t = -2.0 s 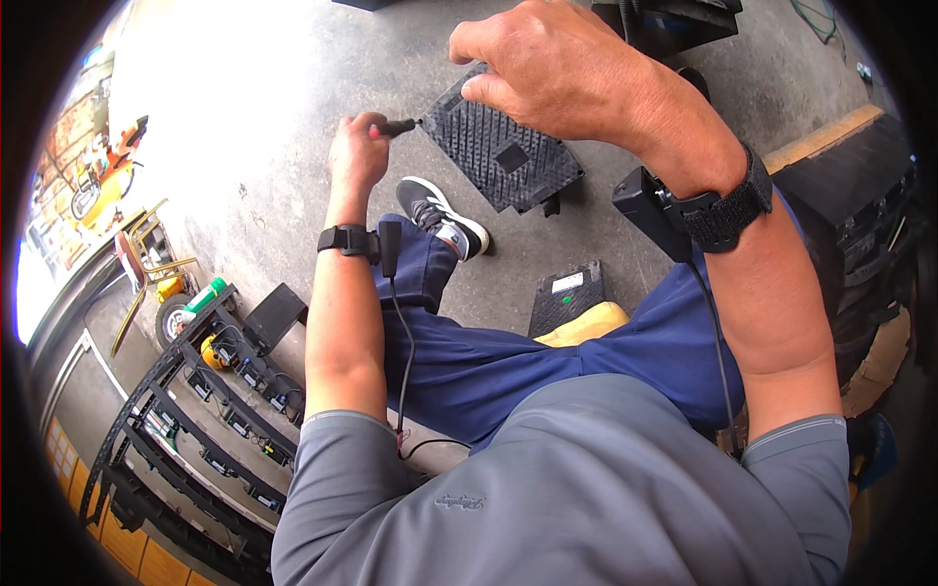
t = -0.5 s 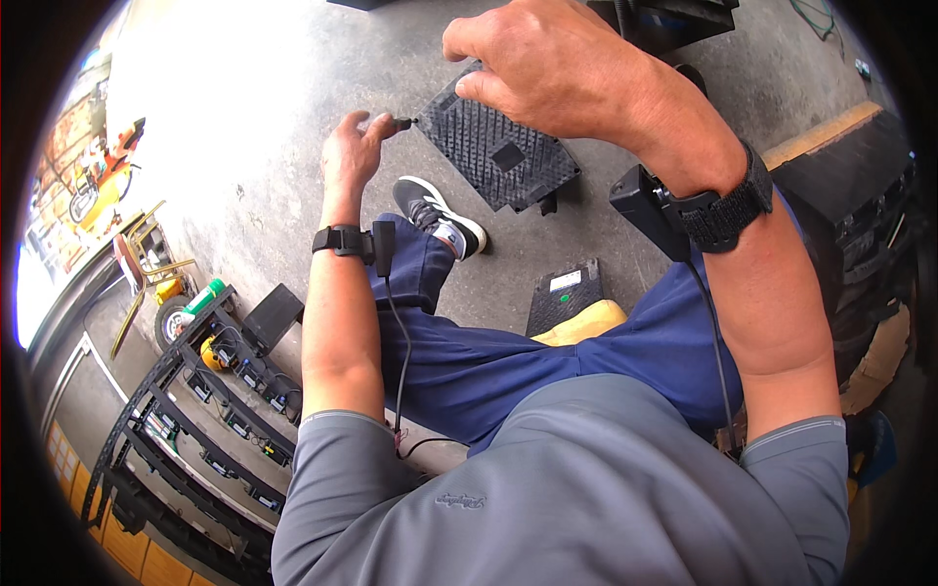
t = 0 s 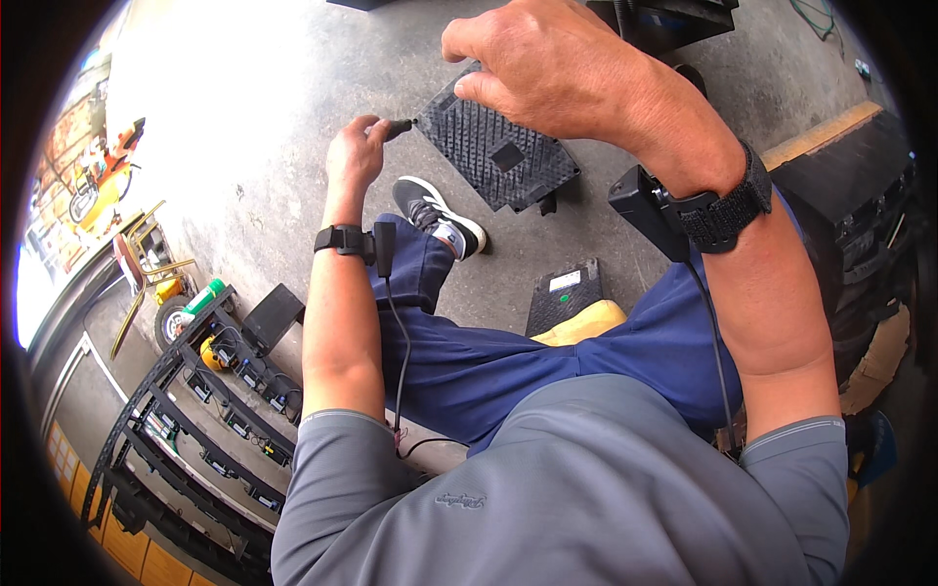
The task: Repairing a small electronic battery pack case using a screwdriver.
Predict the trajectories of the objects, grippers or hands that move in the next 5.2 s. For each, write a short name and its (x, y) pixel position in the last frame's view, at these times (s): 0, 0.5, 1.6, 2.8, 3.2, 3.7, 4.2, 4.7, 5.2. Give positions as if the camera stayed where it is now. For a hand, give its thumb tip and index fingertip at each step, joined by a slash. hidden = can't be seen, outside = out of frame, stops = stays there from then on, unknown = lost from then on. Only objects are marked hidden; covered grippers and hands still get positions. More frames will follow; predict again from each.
red and black screwdriver: (393, 129) (389, 126) (410, 123) (407, 126) (381, 127) (369, 122) (363, 122) (370, 123) (391, 122)
left hand: (380, 135)/(369, 117) (379, 130)/(380, 118) (409, 119)/(395, 136) (394, 128)/(383, 125) (373, 119)/(365, 117) (381, 82)/(367, 79) (369, 95)/(359, 93) (349, 119)/(342, 103) (370, 127)/(360, 116)
right hand: (473, 78)/(488, 58) (466, 89)/(475, 68) (482, 93)/(479, 66) (474, 88)/(494, 66) (443, 78)/(445, 71) (457, 45)/(454, 47) (454, 39)/(450, 42) (454, 38)/(460, 44) (481, 58)/(477, 53)

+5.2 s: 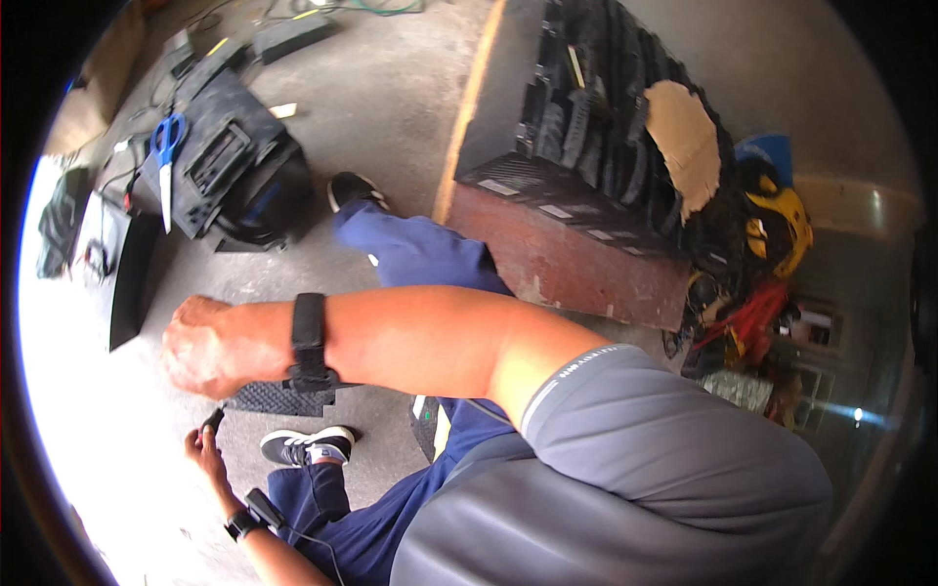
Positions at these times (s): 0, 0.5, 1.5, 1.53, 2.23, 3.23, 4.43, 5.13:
red and black screwdriver: (213, 422) (213, 442) (213, 437) (213, 436) (213, 437) (212, 433) stops
right hand: (190, 380)/(187, 376) (210, 423)/(203, 406) (239, 464)/(241, 459) (239, 463)/(241, 459) (240, 463)/(241, 459) (221, 435)/(211, 419) (208, 419)/(200, 397) (207, 418)/(199, 396)

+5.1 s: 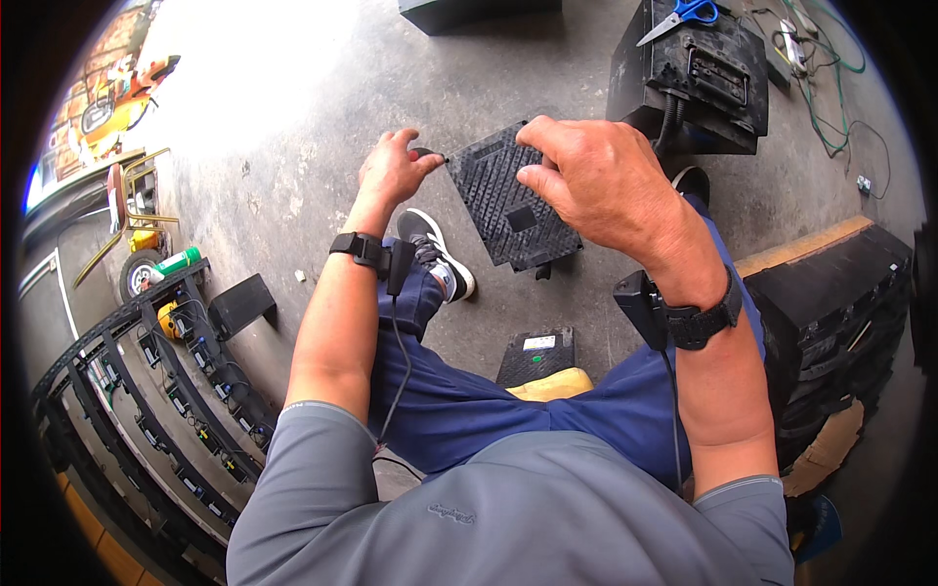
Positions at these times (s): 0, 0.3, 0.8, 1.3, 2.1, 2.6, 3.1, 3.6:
red and black screwdriver: (429, 154) (432, 155) (428, 160) (433, 160) (430, 154) (414, 143) (463, 121) (491, 111)
left hand: (422, 162)/(415, 140) (431, 157)/(422, 137) (418, 168)/(414, 154) (435, 158)/(426, 144) (425, 162)/(412, 144) (401, 144)/(392, 124) (447, 127)/(439, 106) (480, 118)/(471, 91)

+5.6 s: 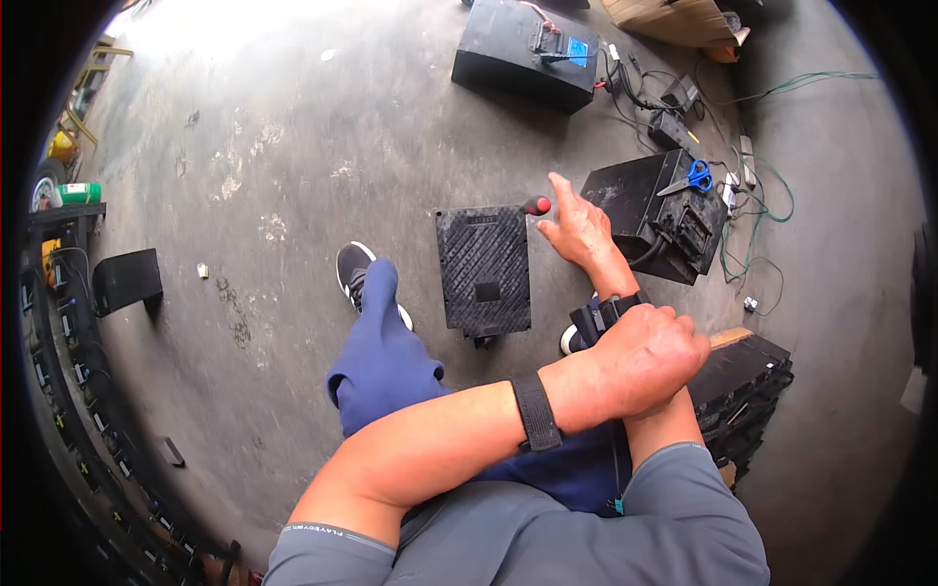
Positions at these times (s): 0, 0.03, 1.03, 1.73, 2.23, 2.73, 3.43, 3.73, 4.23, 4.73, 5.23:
left hand: (664, 369)/(673, 354) (665, 371)/(674, 355) (659, 359)/(665, 342) (650, 358)/(657, 335) (643, 347)/(653, 323) (643, 345)/(647, 327) (639, 347)/(651, 323) (636, 344)/(651, 322) (635, 350)/(648, 327) (651, 352)/(653, 330) (654, 352)/(654, 333)
right hand: (545, 221)/(552, 177) (544, 217)/(554, 173) (543, 212)/(557, 195) (537, 204)/(547, 190) (529, 205)/(541, 193) (533, 211)/(544, 196) (529, 213)/(538, 198) (528, 210)/(540, 200) (528, 213)/(540, 198) (534, 197)/(545, 181) (540, 208)/(547, 187)

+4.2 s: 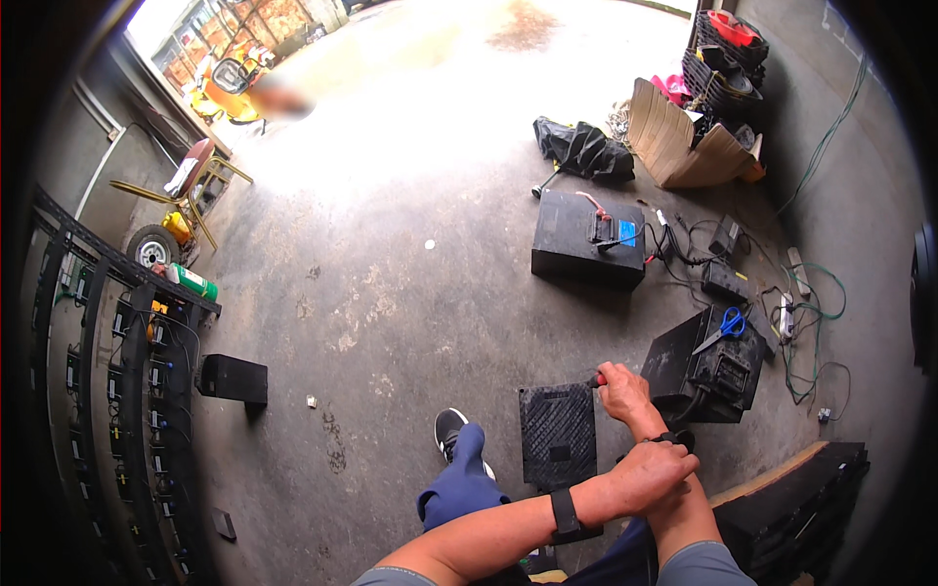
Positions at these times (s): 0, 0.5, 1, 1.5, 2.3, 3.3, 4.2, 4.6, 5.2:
left hand: (673, 489)/(684, 468) (684, 487)/(684, 469) (686, 486)/(685, 471) (685, 484)/(685, 468) (694, 477)/(696, 469) (697, 476)/(698, 466) (693, 481)/(694, 471) stops

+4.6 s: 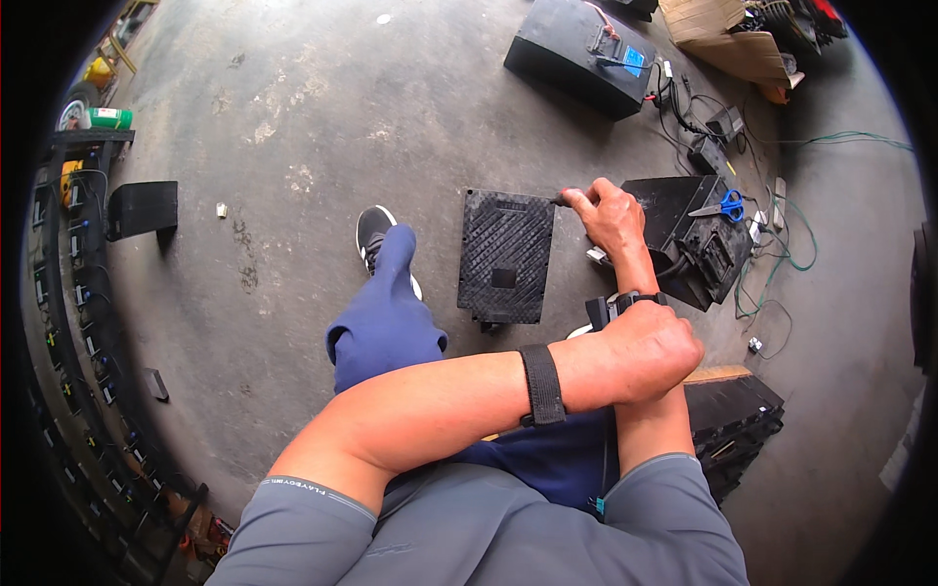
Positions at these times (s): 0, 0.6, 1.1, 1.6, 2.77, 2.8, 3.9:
right hand: (568, 196)/(593, 199) (565, 198)/(583, 188) (580, 208)/(584, 184) (578, 210)/(577, 188) (579, 206)/(590, 175) (577, 205)/(588, 173) (575, 210)/(589, 187)

